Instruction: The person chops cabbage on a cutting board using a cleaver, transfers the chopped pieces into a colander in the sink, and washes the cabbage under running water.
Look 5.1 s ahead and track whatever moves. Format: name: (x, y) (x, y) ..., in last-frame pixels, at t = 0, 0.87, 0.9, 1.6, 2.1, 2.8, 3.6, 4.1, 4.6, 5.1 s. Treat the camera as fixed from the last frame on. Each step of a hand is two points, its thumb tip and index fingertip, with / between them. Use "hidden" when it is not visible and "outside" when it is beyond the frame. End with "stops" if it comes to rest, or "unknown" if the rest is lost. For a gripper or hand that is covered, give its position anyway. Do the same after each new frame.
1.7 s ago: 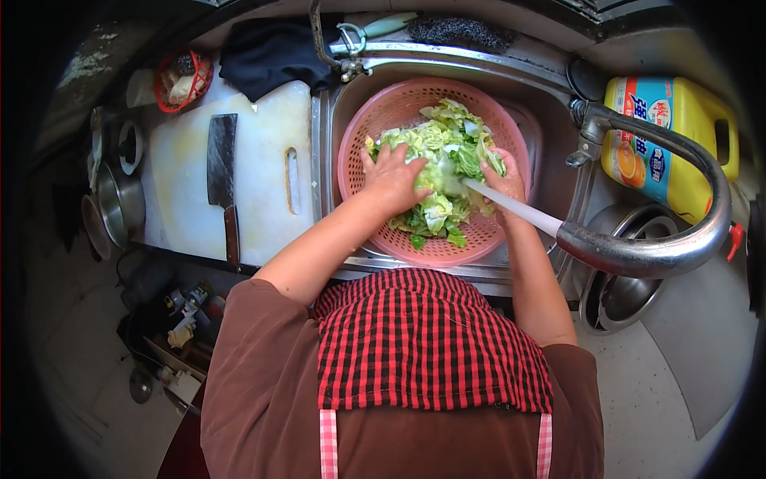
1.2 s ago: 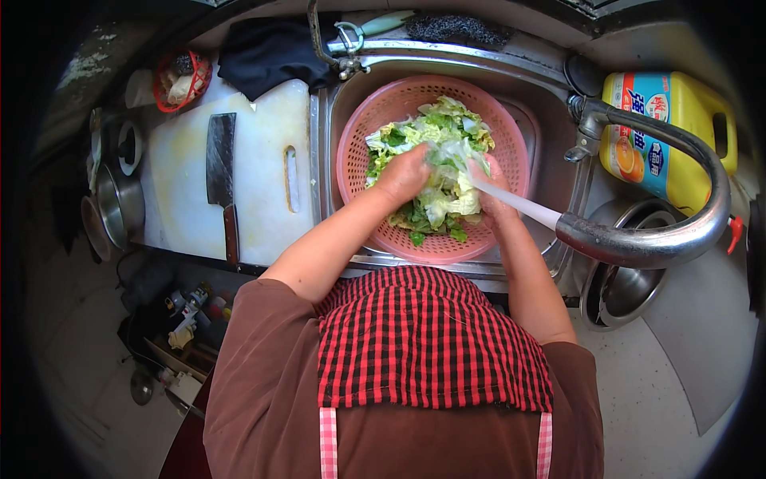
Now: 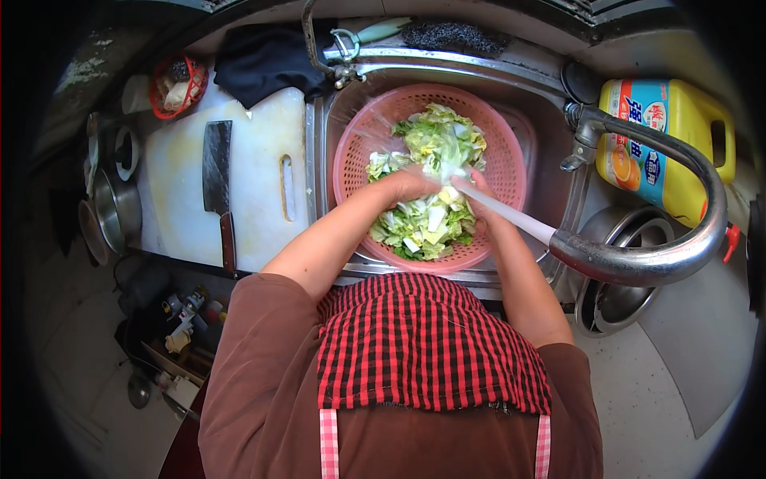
chopped cabbage: (429, 181) (428, 173) (428, 173) (430, 176) (434, 179) (430, 175) (437, 176) (437, 166) stops
left hand: (442, 188)/(433, 190) (428, 206)/(420, 196) (428, 208)/(420, 198) (411, 152)/(400, 131) (433, 176)/(418, 184) (407, 152)/(406, 136) (421, 184)/(414, 189) (409, 197)/(408, 176) (417, 163)/(418, 155) (418, 182)/(423, 172)
right hand: (455, 178)/(458, 172) (443, 201)/(446, 194) (442, 203)/(445, 197) (444, 194)/(443, 169) (451, 180)/(452, 182) (465, 161)/(476, 147) (443, 187)/(446, 185) (465, 195)/(470, 181) (468, 192)/(474, 179) (454, 196)/(459, 189)

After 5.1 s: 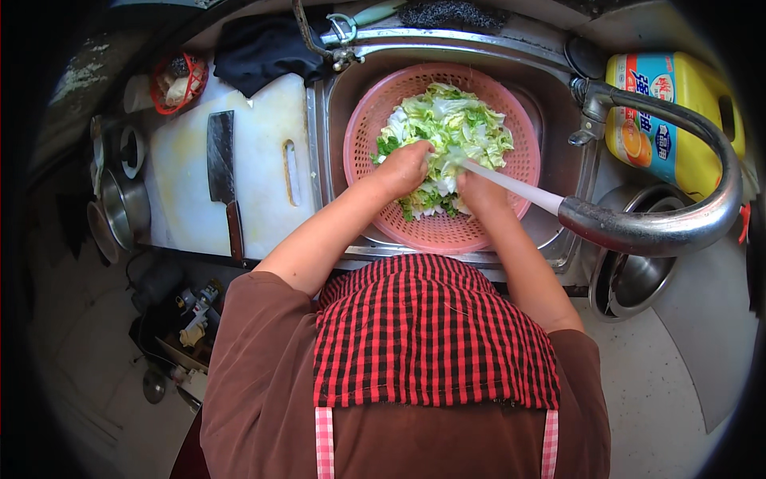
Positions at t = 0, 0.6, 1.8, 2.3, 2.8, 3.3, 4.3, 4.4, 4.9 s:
chopped cabbage: (444, 147) (439, 145) (433, 161) (432, 158) (430, 158) (433, 152) (430, 168) (431, 166) (434, 156)
left hand: (422, 163)/(427, 153) (465, 207)/(461, 203) (427, 183)/(432, 166) (414, 175)/(425, 156) (411, 177)/(416, 155) (429, 178)/(426, 166) (440, 147)/(429, 158) (447, 156)/(440, 162) (406, 139)/(407, 118)
right hand: (460, 176)/(465, 169) (485, 174)/(485, 168) (448, 184)/(449, 174) (459, 160)/(458, 145) (443, 148)/(450, 144) (441, 174)/(443, 167) (466, 151)/(452, 168) (464, 147)/(446, 163) (468, 133)/(469, 122)

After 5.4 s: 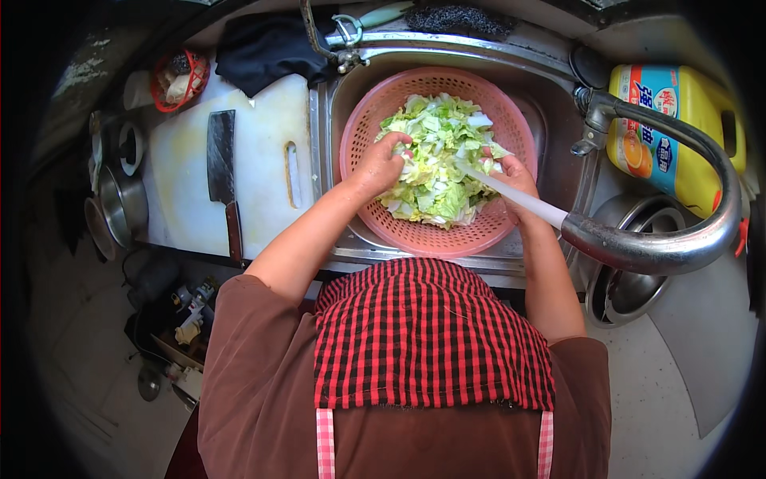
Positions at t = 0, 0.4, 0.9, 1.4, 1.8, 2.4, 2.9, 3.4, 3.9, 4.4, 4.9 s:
left hand: (396, 163)/(408, 143) (426, 150)/(433, 129) (431, 177)/(434, 187) (423, 153)/(419, 129) (403, 162)/(407, 147) (409, 172)/(420, 152) (429, 192)/(432, 170) (428, 209)/(422, 203) (429, 166)/(430, 174) (437, 147)/(416, 119) (420, 190)/(415, 167)
right hand: (487, 172)/(483, 155) (493, 168)/(493, 157) (455, 173)/(445, 183) (467, 150)/(477, 142) (475, 176)/(491, 158) (423, 208)/(424, 201) (445, 192)/(440, 191) (436, 214)/(440, 214) (454, 176)/(455, 174) (477, 146)/(484, 139) (463, 178)/(465, 159)

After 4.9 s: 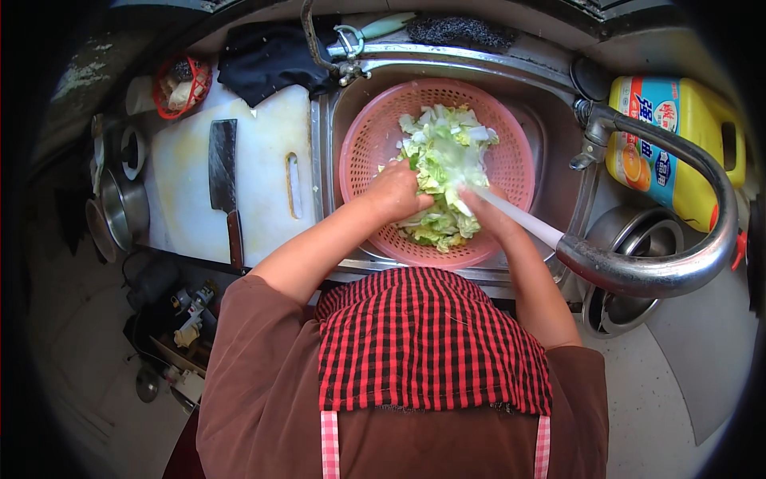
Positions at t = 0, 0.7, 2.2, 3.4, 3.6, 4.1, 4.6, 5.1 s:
pink plastic colander: (437, 172) (437, 172) (437, 172) (437, 172) (437, 172) (439, 174) (456, 182) (447, 192)
chopped cabbage: (440, 175) (438, 179) (429, 170) (440, 172) (438, 173) (438, 167) (457, 178) (442, 181)
left hand: (420, 202)/(415, 179) (444, 151)/(426, 133) (440, 179)/(446, 189) (437, 189)/(434, 179) (452, 196)/(463, 171) (446, 163)/(459, 151) (464, 212)/(488, 189) (467, 180)/(476, 160)
right hand: (462, 190)/(464, 171) (472, 148)/(476, 140) (451, 187)/(452, 181) (444, 205)/(441, 189) (476, 198)/(476, 179) (501, 215)/(500, 206) (508, 244)/(508, 223) (508, 260)/(505, 240)

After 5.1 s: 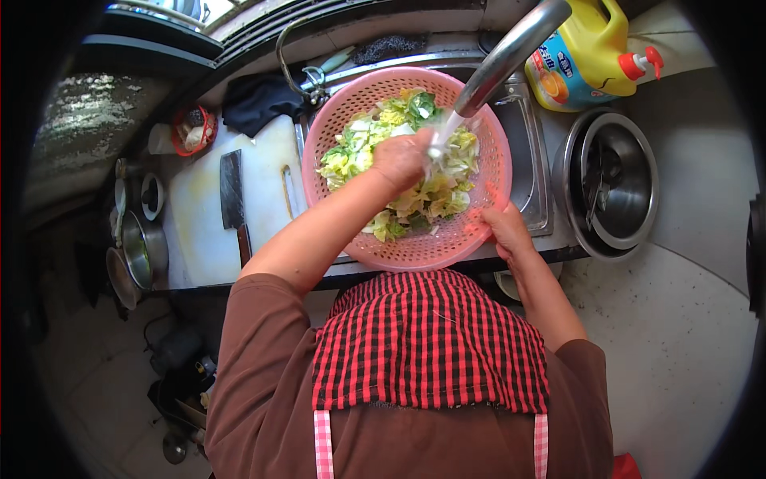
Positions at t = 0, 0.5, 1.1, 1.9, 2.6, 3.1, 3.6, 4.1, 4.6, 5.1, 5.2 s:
pink plastic colander: (407, 169) (408, 170) (409, 170) (402, 170) (399, 169) (406, 165) (399, 168) (419, 166) (432, 171) (418, 176) (420, 172)
chopped cabbage: (402, 164) (405, 168) (412, 166) (399, 171) (399, 172) (412, 168) (415, 169) (433, 170) (442, 172) (428, 183) (427, 180)
left hand: (422, 156)/(424, 139) (430, 152)/(431, 146) (388, 135)/(389, 105) (442, 168)/(443, 137) (400, 141)/(395, 119) (365, 163)/(371, 178) (436, 169)/(429, 163) (395, 133)/(402, 118) (381, 123)/(376, 104) (442, 188)/(440, 168) (429, 198)/(435, 170)
right hand: (482, 213)/(475, 198) (486, 218)/(481, 200) (485, 225)/(483, 195) (483, 218)/(476, 197) (480, 213)/(473, 193) (483, 210)/(479, 192) (479, 208)/(474, 194) (494, 206)/(490, 192) (514, 210)/(508, 193) stops

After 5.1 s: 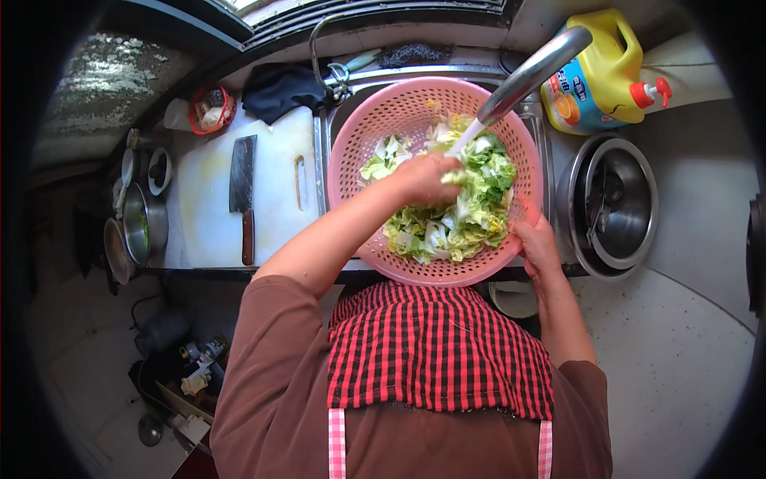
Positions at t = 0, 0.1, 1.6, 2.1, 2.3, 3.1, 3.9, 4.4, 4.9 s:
pink plastic colander: (434, 181) (437, 177) (395, 167) (405, 179) (407, 182) (275, 211) (441, 143) (413, 152) (413, 152)
chopped cabbage: (443, 189) (443, 186) (402, 167) (411, 182) (414, 186) (263, 224) (443, 153) (413, 159) (413, 159)
left hand: (456, 195)/(456, 177) (443, 203)/(452, 177) (332, 221)/(333, 198) (340, 239)/(344, 224) (341, 236)/(347, 223) (279, 177)/(306, 181) (240, 182)/(255, 168) (181, 263)/(183, 256) (156, 301)/(155, 297)
right hand: (515, 225)/(512, 209) (518, 222)/(514, 206) (497, 114)/(492, 112) (494, 93)/(494, 94) (489, 135)/(507, 120) (499, 271)/(509, 239) (567, 249)/(566, 240) (519, 214)/(511, 211) (324, 188)/(328, 185)

